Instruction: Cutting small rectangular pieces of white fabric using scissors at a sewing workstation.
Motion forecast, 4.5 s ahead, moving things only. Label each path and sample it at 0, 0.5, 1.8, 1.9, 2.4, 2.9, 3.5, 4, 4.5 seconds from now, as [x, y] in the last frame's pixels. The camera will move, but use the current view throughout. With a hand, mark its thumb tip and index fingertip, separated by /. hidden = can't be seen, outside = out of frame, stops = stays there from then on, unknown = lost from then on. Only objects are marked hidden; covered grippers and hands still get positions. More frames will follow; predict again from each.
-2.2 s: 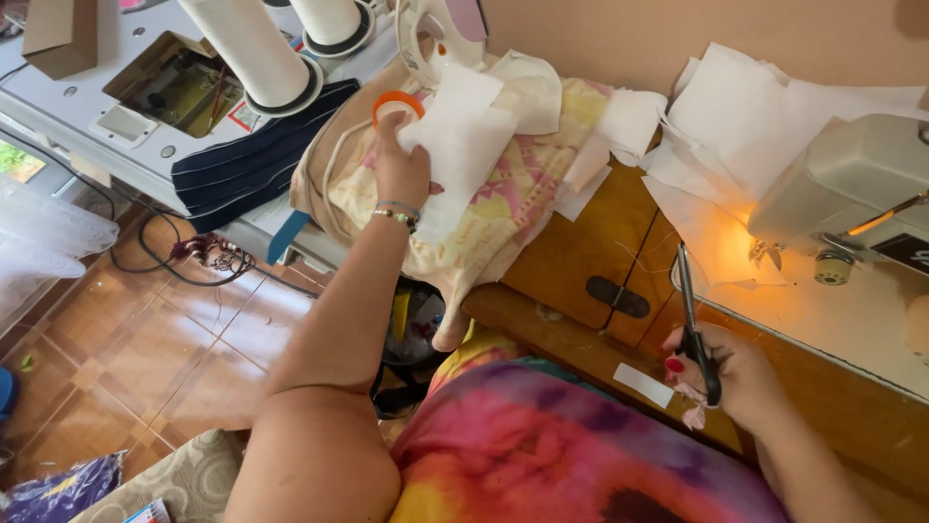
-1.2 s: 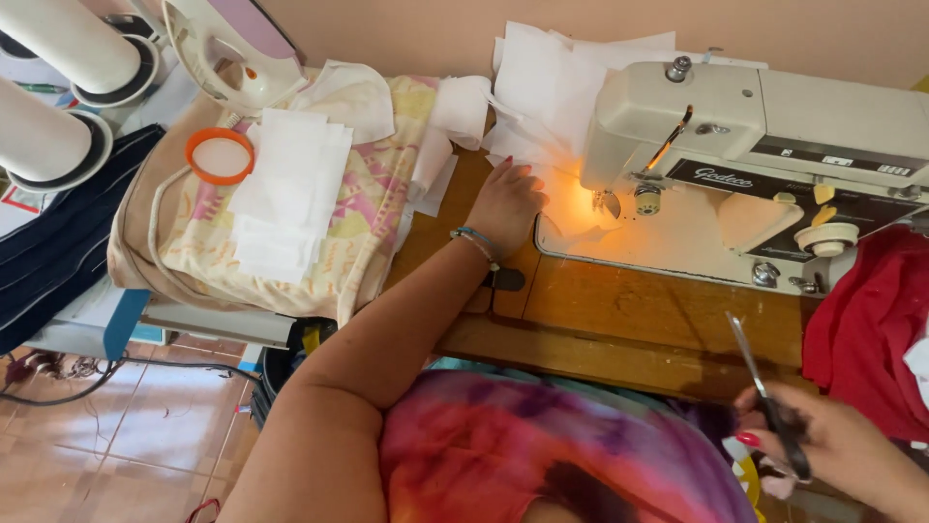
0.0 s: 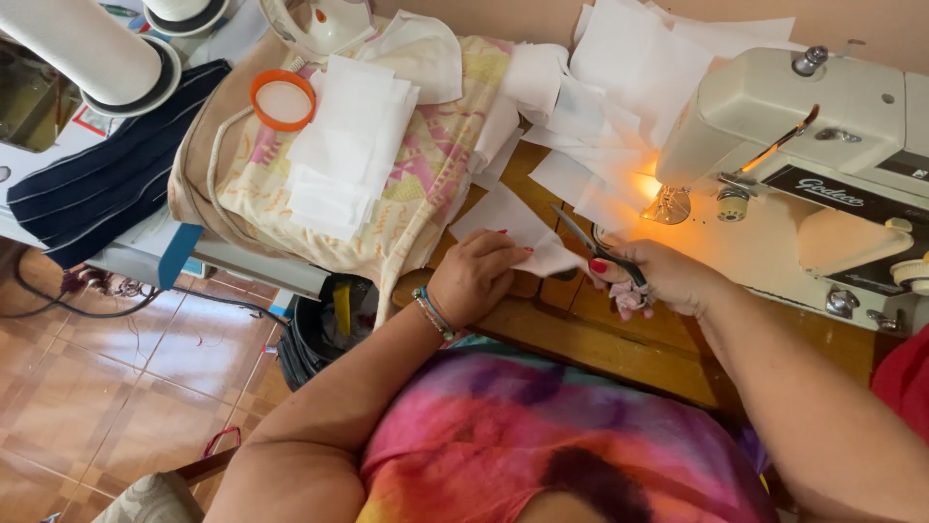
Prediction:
black-handled scissors: [601, 254] [640, 320] [620, 317] [614, 317] [608, 313] [596, 319] [593, 319] [671, 320] [592, 269]
white fabric piece: [515, 232] [497, 293] [507, 305] [508, 310] [505, 314] [504, 319] [505, 324] [404, 265] [335, 109]
left hand: [515, 265]/[529, 255] [485, 273]/[505, 258] [521, 278]/[502, 280] [524, 285]/[507, 286] [520, 291]/[507, 294] [517, 293]/[506, 298] [523, 301]/[515, 302] [400, 217]/[407, 221] [313, 65]/[318, 73]
right hand: [589, 267]/[600, 290] [634, 360]/[615, 329] [604, 364]/[611, 328] [595, 368]/[603, 321] [587, 364]/[597, 313] [581, 365]/[595, 326] [577, 362]/[596, 330] [681, 362]/[666, 362] [569, 311]/[559, 274]

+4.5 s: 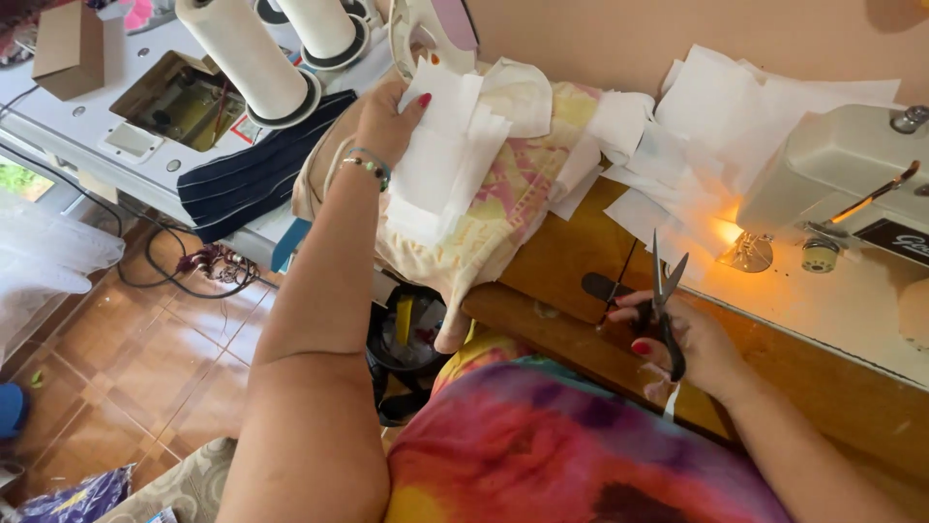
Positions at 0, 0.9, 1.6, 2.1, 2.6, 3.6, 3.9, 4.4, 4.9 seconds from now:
black-handled scissors: [659, 304] [707, 323] [817, 344] outside [885, 402] [781, 379] [792, 404] [768, 381] [888, 405]
white fabric piece: [437, 134] [460, 163] [460, 163] [460, 163] [460, 163] hidden hidden hidden hidden
white fabric piece: [658, 232] [609, 246] [643, 314] [632, 297] [529, 193] [705, 282] [707, 265] [684, 278] [719, 325]
left hand: [426, 96]/[427, 103] [588, 207]/[586, 199] [634, 266]/[640, 260] [617, 256]/[619, 238] [497, 160]/[513, 155] [677, 250]/[681, 219] [670, 255]/[672, 227] [706, 332]/[706, 229] [703, 327]/[692, 312]
right hand: [631, 342]/[624, 304] [653, 332]/[653, 299] [713, 348]/[757, 316] [809, 389]/[832, 369] unknown

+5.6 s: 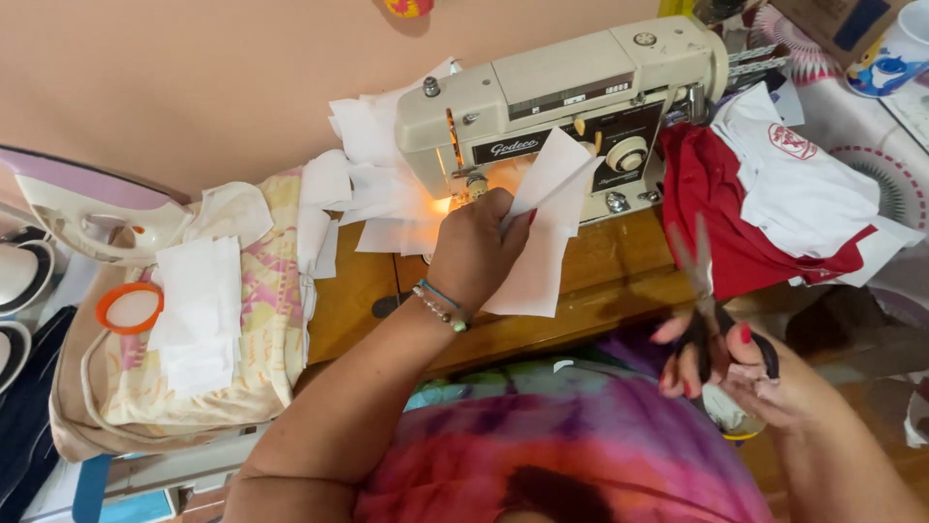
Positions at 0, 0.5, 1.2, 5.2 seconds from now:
black-handled scissors: [707, 308] [612, 301] [590, 310] hidden
white fabric piece: [544, 221] [566, 238] [530, 240] [202, 317]
left hand: [521, 217]/[502, 229] [536, 229]/[513, 244] [504, 235]/[475, 253] [346, 285]/[338, 281]
right hand: [721, 339]/[665, 336] [647, 291]/[595, 341] [613, 310]/[586, 357] [400, 516]/[319, 498]

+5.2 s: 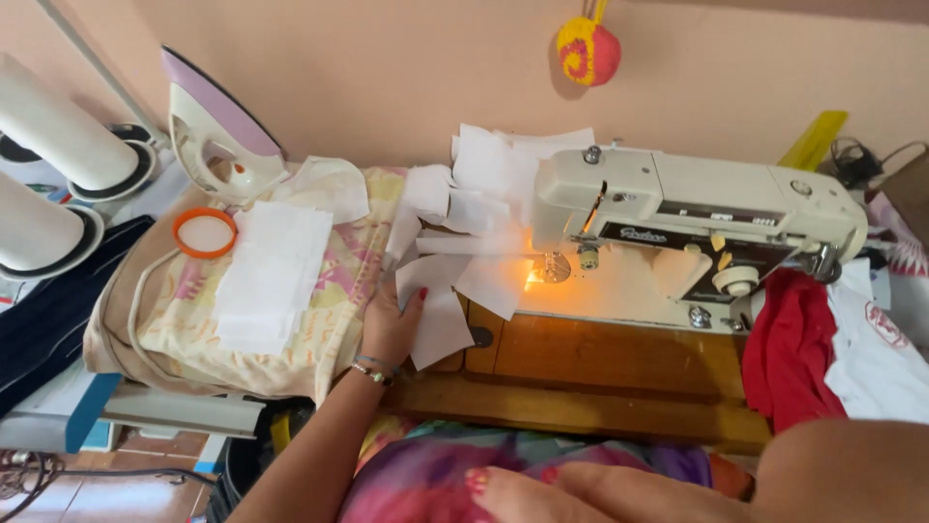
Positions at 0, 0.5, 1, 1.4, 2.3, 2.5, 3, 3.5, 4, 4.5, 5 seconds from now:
black-handled scissors: hidden [566, 371] [496, 327] [479, 311] [524, 331] [533, 320] [505, 362] [490, 339] [501, 340] [516, 366] [517, 368]
white fabric piece: [433, 308] [421, 301] [394, 302] [392, 304] [282, 259] [261, 270] stops
white fabric piece: [491, 279] [491, 279] [491, 279] [491, 279] [491, 279] [491, 279] [463, 307] [403, 327] [371, 363] [369, 400] [373, 411]
left hand: [422, 286]/[411, 278] [410, 272]/[402, 270] [407, 280]/[409, 283] [412, 282]/[411, 290] [291, 231]/[228, 223] [400, 273]/[361, 274] [454, 296]/[421, 278] [397, 310]/[347, 270] [384, 331]/[343, 280] [416, 353]/[407, 277] [425, 361]/[416, 274]
right hand: outside/[440, 507] [594, 418]/[567, 362] [500, 323]/[495, 359] [484, 309]/[484, 345] [531, 350]/[519, 369] [539, 334]/[525, 359] [503, 373]/[490, 395] [501, 339]/[499, 380] [514, 350]/[504, 372] [518, 413]/[510, 360] [523, 413]/[520, 368]

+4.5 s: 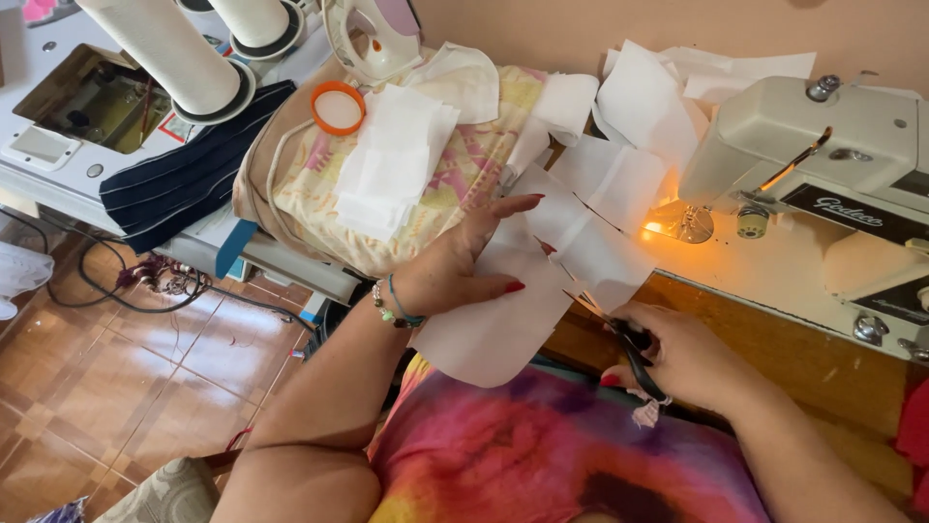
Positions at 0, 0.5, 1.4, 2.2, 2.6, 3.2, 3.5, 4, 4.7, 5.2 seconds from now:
black-handled scissors: [613, 325] [611, 328] [613, 335] [613, 335] [608, 336] [614, 333] [639, 340] [583, 373] [690, 326] [830, 384]
white fabric piece: [493, 317] [493, 329] [517, 353] [526, 361] [525, 371] [533, 369] [513, 350] [416, 213] [393, 156] [408, 150]
left hand: [519, 281]/[533, 200] [526, 292]/[544, 199] [555, 307]/[583, 201] [569, 325]/[602, 214] [573, 333]/[616, 240] [580, 304]/[585, 310] [546, 280]/[542, 280] [393, 154]/[388, 176] [352, 99]/[351, 121] [384, 104]/[374, 89]
right hand: [600, 372]/[606, 318] [604, 373]/[613, 329] [592, 382]/[603, 328] [592, 385]/[610, 344] [596, 387]/[614, 352] [595, 374]/[616, 347] [618, 378]/[630, 352] [560, 388]/[547, 343] [659, 361]/[650, 330] [773, 410]/[767, 384]

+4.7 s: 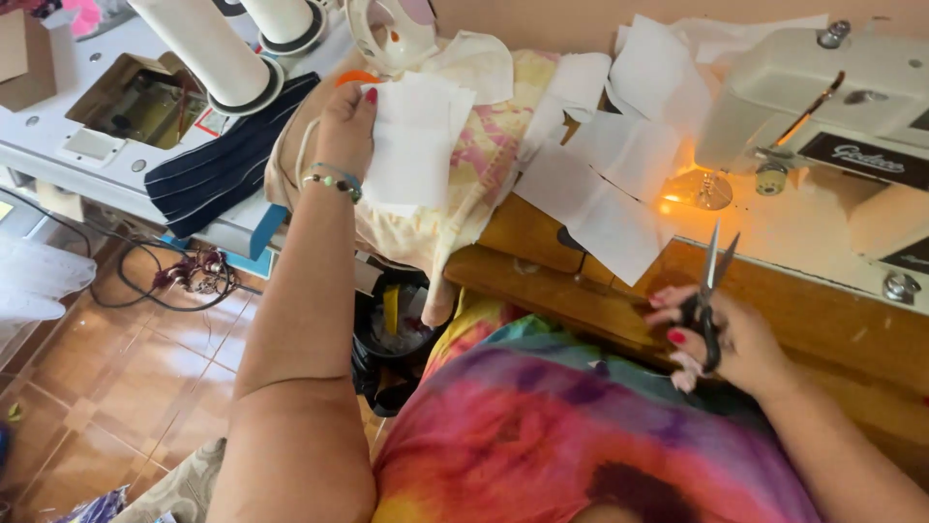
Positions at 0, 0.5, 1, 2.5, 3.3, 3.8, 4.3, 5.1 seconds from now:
black-handled scissors: [705, 298] [852, 349] [729, 357] [686, 296] [611, 257] [580, 254] [572, 259] [573, 263]
white fabric piece: [595, 211] [595, 211] [595, 211] [575, 230] [529, 217] [499, 223] [485, 228] [446, 191]
left hand: [370, 91]/[369, 111] [399, 97]/[390, 84] [506, 152]/[503, 142] [544, 225]/[514, 203] [535, 240]/[524, 193] [505, 247]/[486, 203] [489, 254]/[470, 208] [436, 217]/[455, 153]
right hand: [676, 334]/[666, 304] [793, 378]/[788, 354] [711, 395]/[691, 361] [683, 318]/[676, 330] [610, 267]/[609, 287] [580, 275]/[585, 286] [563, 276]/[576, 289] [567, 276]/[574, 292]

